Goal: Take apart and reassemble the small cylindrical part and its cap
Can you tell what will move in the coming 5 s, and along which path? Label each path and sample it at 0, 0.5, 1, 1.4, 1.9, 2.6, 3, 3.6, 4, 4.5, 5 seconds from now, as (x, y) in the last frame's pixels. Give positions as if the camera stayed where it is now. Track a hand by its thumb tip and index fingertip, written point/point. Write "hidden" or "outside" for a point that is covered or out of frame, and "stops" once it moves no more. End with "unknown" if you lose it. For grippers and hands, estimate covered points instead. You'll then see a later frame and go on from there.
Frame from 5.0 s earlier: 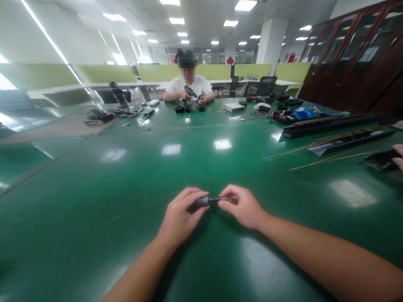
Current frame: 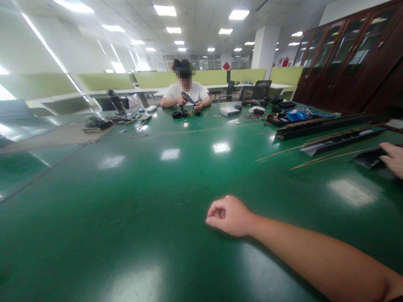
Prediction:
small grey cylindrical part with metal shaft: hidden hidden (136, 218) (192, 205) (203, 216) stops
right hand: (208, 222)/(210, 222) (208, 222)/(210, 222) (208, 221)/(207, 213) (210, 218)/(207, 197) (212, 220)/(208, 205) (212, 220)/(208, 211) (212, 221)/(209, 213) stops

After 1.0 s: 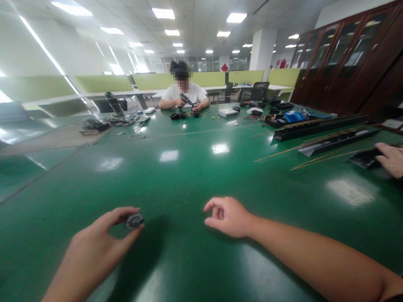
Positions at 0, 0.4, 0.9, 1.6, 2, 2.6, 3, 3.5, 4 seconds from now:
small grey cylindrical part with metal shaft: (134, 221) (191, 207) (201, 218) stops
left hand: (149, 222)/(146, 212) (196, 213)/(196, 204) (204, 223)/(206, 211) stops
right hand: (207, 223)/(205, 214) (209, 220)/(206, 199) (211, 222)/(206, 207) (211, 222)/(207, 212) (211, 223)/(207, 215) stops

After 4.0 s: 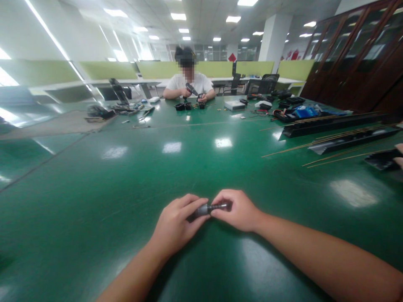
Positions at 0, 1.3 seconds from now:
small grey cylindrical part with metal shaft: (205, 209) (197, 205)
left hand: (206, 215)/(208, 203) (198, 209)/(201, 198)

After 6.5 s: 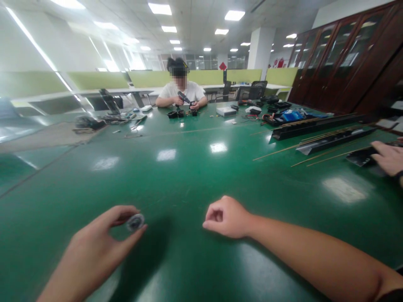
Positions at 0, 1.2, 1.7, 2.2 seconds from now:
small grey cylindrical part with metal shaft: (135, 222) (199, 215) (196, 204) (194, 206)
left hand: (155, 220)/(149, 212) (202, 220)/(204, 213) (203, 214)/(202, 206) (195, 208)/(194, 205)
right hand: (204, 226)/(209, 225) (210, 222)/(204, 206) (210, 221)/(204, 203) (210, 222)/(205, 202)

